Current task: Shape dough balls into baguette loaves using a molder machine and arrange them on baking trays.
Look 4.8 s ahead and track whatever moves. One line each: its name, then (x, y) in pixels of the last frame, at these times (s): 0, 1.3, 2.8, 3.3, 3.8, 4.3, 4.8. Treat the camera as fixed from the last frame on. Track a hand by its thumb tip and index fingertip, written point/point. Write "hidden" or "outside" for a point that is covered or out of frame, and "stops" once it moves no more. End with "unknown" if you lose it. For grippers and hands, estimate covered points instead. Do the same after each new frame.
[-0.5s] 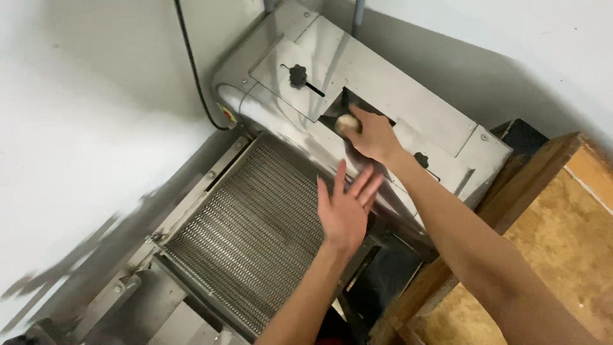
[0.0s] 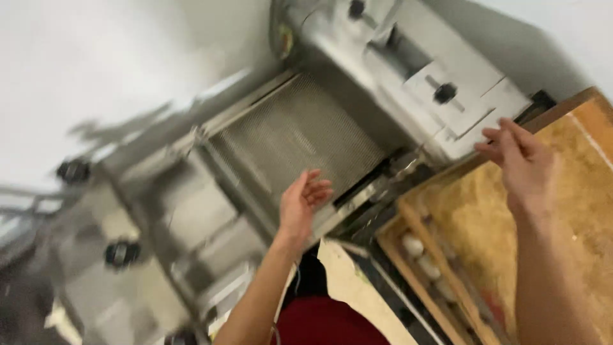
shaped dough loaf: hidden (98, 302) outside stops
left hand: (299, 175)/(320, 173) outside outside outside outside outside outside
right hand: (502, 133)/(500, 121) (114, 289)/(106, 271) (111, 303)/(119, 290) (70, 334)/(83, 312) outside outside (162, 255)/(164, 242)

